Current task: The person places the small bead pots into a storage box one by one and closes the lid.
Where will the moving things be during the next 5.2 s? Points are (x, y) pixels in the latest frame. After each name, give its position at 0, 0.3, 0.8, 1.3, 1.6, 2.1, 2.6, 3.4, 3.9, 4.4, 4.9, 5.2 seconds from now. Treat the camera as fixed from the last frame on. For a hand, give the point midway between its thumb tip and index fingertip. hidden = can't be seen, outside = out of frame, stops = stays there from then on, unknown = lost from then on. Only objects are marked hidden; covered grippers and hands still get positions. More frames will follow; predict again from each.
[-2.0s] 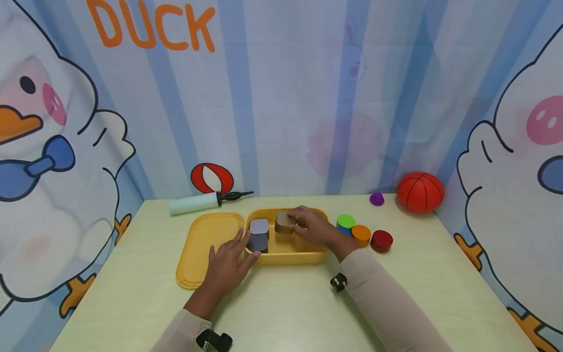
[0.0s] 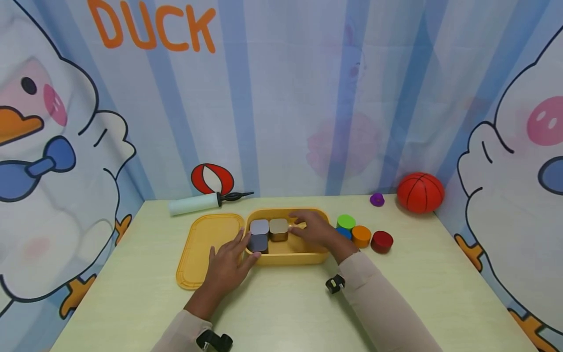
right hand: (287, 218) (294, 217) (306, 215) (323, 213) (334, 216) (355, 219) (367, 226) (371, 232) stops

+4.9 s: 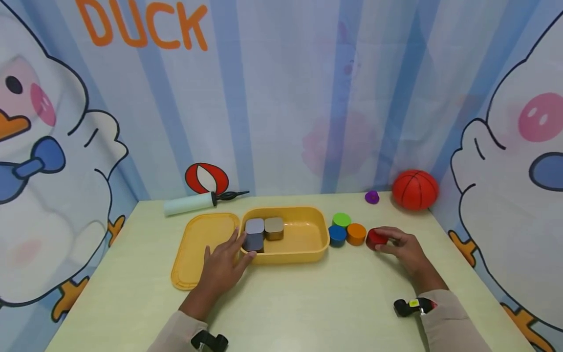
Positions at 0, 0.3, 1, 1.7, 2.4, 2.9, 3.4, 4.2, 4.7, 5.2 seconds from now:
red round bead pot: (377, 239) (377, 239) (378, 237) (382, 230) (374, 223) (359, 214) (340, 212) (312, 217) (301, 220) (295, 226)
right hand: (366, 232) (366, 232) (369, 228) (375, 223) (368, 217) (354, 212) (336, 210) (309, 215) (300, 218) (292, 224)

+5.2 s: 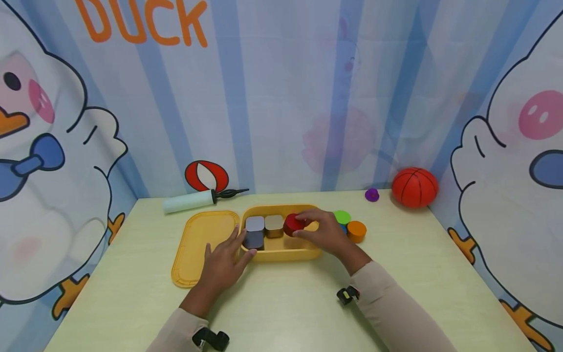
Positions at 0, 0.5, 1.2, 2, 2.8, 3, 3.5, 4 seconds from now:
red round bead pot: (295, 224) (290, 230) (286, 239) (276, 241) stops
right hand: (292, 222) (288, 227) (284, 235) (283, 234) (285, 229) (288, 227) (299, 223) (312, 221)

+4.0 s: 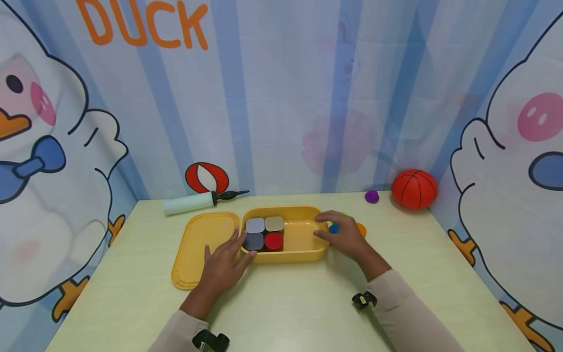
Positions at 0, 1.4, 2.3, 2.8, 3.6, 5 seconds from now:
orange round bead pot: (362, 230) (356, 233) (356, 233) (357, 233) (359, 232) (346, 215)
right hand: (312, 222) (349, 223) (349, 226) (350, 227) (353, 224) (342, 211)

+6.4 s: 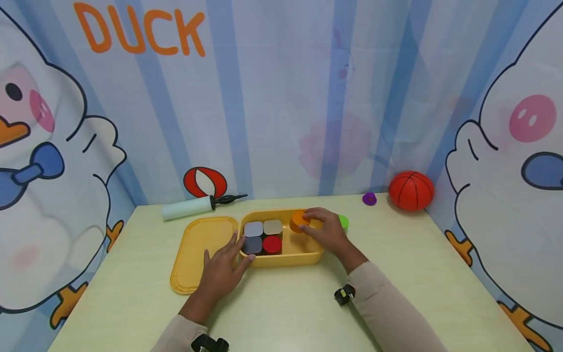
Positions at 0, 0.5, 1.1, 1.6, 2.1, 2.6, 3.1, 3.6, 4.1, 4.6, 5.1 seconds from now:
orange round bead pot: (299, 221) (297, 222) (294, 229) stops
right hand: (299, 218) (295, 218) (293, 223) (292, 226) (292, 226) (299, 217) (314, 214) (323, 218) (330, 223) (329, 230) (330, 232)

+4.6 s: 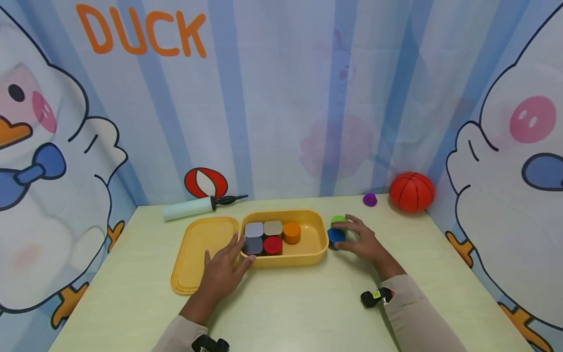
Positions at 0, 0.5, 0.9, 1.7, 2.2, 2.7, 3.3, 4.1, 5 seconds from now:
blue round bead pot: (336, 238) (336, 238) (337, 239) (340, 234) (344, 226) (338, 220) (314, 225) (301, 238) (304, 244)
right hand: (329, 231) (330, 233) (329, 234) (334, 228) (339, 222) (334, 217) (312, 222) (299, 234) (300, 241)

